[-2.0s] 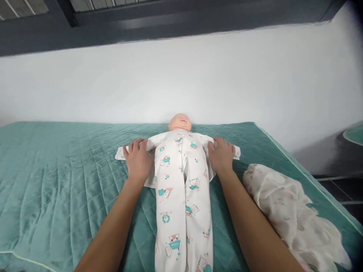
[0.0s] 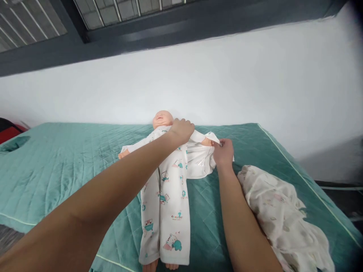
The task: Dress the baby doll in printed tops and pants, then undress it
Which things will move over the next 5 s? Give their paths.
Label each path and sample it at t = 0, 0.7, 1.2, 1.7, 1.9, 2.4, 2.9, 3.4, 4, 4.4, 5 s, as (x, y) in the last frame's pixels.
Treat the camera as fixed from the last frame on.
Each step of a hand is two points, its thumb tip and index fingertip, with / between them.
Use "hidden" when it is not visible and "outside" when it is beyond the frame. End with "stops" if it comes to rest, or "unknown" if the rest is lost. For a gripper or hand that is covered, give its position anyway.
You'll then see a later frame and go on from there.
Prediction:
baby doll: (163, 144) (161, 145) (162, 145) (164, 145) (165, 146) (170, 151) stops
white baby pants with teal print: (166, 200) (166, 200) (166, 200) (166, 200) (166, 200) (166, 200) (155, 186) (155, 197) (158, 211) (158, 216) (156, 218)
white baby top with teal print: (200, 159) (198, 160) (199, 161) (199, 162) (199, 162) (192, 163) stops
left hand: (185, 134)/(188, 130) (184, 139)/(187, 134) (195, 144)/(196, 138) (195, 145)/(198, 138) (188, 140)/(188, 136) (158, 142)/(156, 136) (161, 147)/(156, 146) (158, 150)/(157, 153) (148, 170)/(147, 165) (147, 172)/(146, 167) (145, 172)/(146, 168)
right hand: (214, 142)/(218, 141) (214, 141)/(217, 140) (215, 139)/(212, 138) (217, 139)/(214, 137) (216, 141)/(214, 137) (186, 141)/(186, 136) (165, 157)/(168, 139) (165, 156)/(170, 154) (174, 159)/(178, 160) (182, 172)/(182, 171) (178, 185)/(179, 191)

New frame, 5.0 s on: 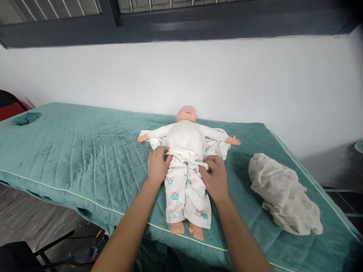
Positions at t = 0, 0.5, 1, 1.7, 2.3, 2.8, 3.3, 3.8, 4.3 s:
left hand: (169, 154)/(169, 150) (168, 154)/(170, 150) (169, 159)/(170, 158) (169, 165)/(169, 165) stops
right hand: (201, 165)/(202, 170) (198, 163)/(205, 173) (198, 163)/(202, 170) (198, 162)/(201, 152) (198, 163)/(205, 151) (197, 164)/(197, 151) (208, 150)/(206, 141) (203, 142)/(197, 140) (202, 146)/(204, 136)

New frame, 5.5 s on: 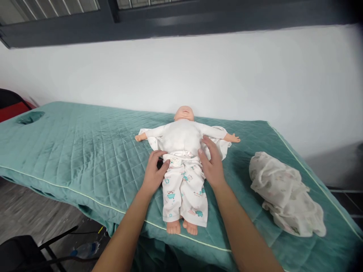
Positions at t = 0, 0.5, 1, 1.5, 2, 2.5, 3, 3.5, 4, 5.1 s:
white baby pants with teal print: (184, 189) (185, 190) (185, 191) (184, 182) (184, 165) (184, 169) (183, 171) (182, 175) (181, 175) outside
left hand: (167, 161)/(168, 153) (168, 161)/(167, 159) (167, 161)/(166, 161) (168, 153)/(169, 152) (171, 142)/(171, 140) (171, 157)/(169, 157) (172, 158)/(169, 161) (170, 169)/(168, 169) (175, 184)/(170, 163) outside
right hand: (199, 150)/(199, 141) (193, 159)/(195, 162) (199, 172)/(202, 182) (192, 159)/(199, 168) (189, 146)/(195, 153) (190, 149)/(196, 157) (190, 161)/(194, 170) (190, 163)/(195, 170) (180, 200)/(189, 176) unknown

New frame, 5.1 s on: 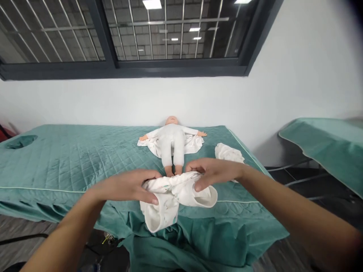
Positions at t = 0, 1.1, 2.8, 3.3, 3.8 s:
baby doll: (172, 138) (172, 138) (168, 133) (133, 135) hidden
white baby pants with teal print: (177, 195) (177, 171) (146, 159) stops
left hand: (158, 198)/(162, 189) (137, 121)/(119, 131) (166, 136)/(166, 136) (121, 135)/(127, 138) unknown
right hand: (192, 188)/(192, 182) (212, 94)/(232, 97) unknown

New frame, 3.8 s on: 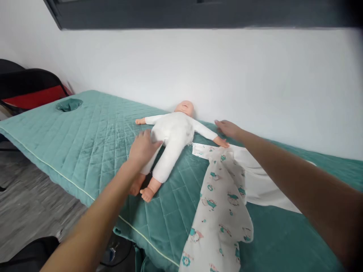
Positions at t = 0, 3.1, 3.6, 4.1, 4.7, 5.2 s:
white baby pants with teal print: (218, 212) hidden hidden outside outside hidden
white baby top with teal print: (264, 181) hidden hidden outside outside hidden
right hand: (215, 121)/(216, 128) outside/(254, 258) outside/(250, 258) outside/(252, 266) outside outside

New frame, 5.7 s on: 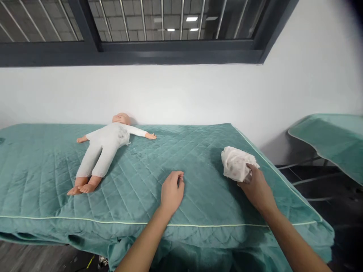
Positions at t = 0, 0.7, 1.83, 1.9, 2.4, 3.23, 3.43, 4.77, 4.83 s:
bundle of cream baby clothes with faint print: (238, 163) (170, 169) (175, 172) (175, 171) (186, 171) (183, 169) (189, 172) (194, 164) (188, 169)
left hand: (181, 178)/(185, 175) (164, 173)/(158, 168) (165, 178)/(156, 168) (167, 179)/(156, 167) (165, 179)/(156, 166) (167, 179)/(163, 181) unknown
right hand: (237, 176)/(243, 163) (186, 164)/(187, 160) (182, 180)/(175, 169) (186, 175)/(178, 168) (201, 146)/(197, 141) (186, 161)/(183, 162) (167, 182)/(169, 176) (226, 144)/(212, 138) (211, 154)/(205, 144)

